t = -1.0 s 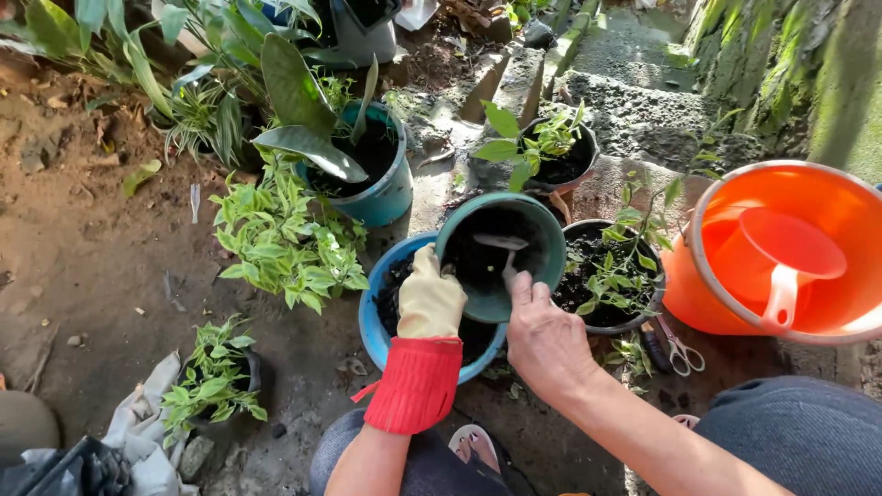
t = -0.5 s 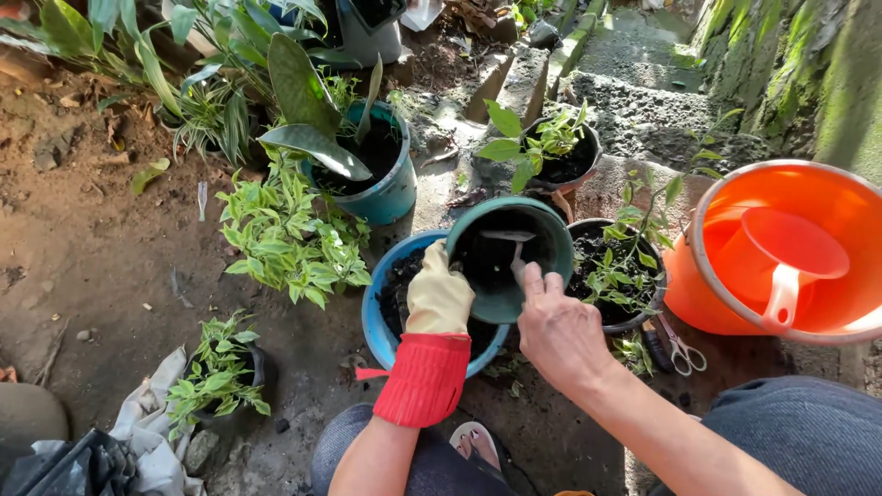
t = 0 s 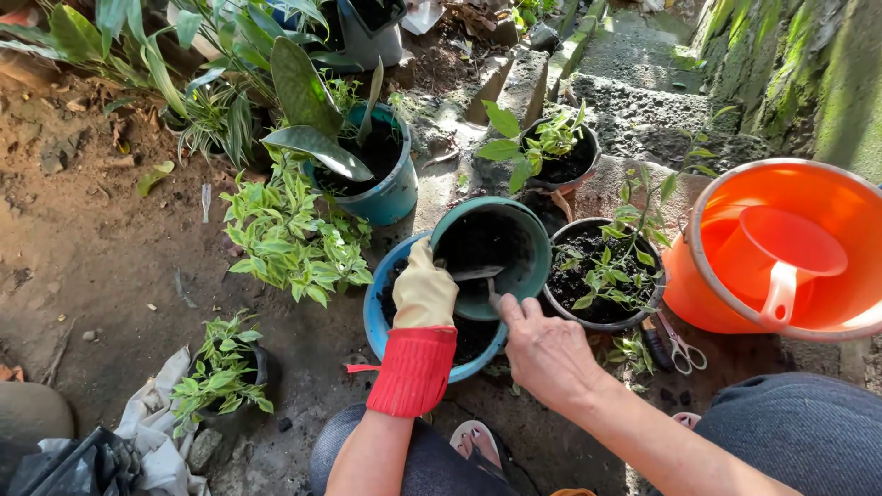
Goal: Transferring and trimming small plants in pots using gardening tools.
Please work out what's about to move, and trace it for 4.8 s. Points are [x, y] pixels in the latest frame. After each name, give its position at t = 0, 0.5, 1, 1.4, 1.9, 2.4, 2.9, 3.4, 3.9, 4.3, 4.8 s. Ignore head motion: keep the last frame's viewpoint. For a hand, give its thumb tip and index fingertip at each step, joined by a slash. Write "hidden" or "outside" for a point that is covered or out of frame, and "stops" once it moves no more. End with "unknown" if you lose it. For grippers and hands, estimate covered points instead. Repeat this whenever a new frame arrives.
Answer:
green plastic pot: [491, 258] [490, 270] [495, 259] [486, 254] [498, 270] [493, 270] [495, 270] [495, 270] [492, 303] [496, 301] [491, 289]
small metal garden trowel: [489, 282] [514, 265] [527, 261] [516, 264] [508, 267] [483, 283] [501, 264] [494, 280] [525, 288] [528, 295] [521, 296]
left hand: [438, 269]/[426, 245] [437, 269]/[429, 244] [440, 268]/[433, 247] [432, 261]/[419, 238] [440, 262]/[435, 233] [433, 252]/[434, 228] [435, 249]/[436, 224] [434, 251]/[438, 226] [444, 273]/[456, 258] [458, 289]/[457, 270] [439, 290]/[439, 279]
right hand: [523, 336]/[506, 298] [530, 323]/[530, 291] [529, 314]/[536, 295] [514, 307]/[523, 294] [526, 311]/[525, 286] [534, 331]/[509, 290] [516, 310]/[516, 285] [528, 323]/[522, 303] [540, 316]/[550, 312] [546, 335]/[550, 323] [531, 329]/[534, 318]

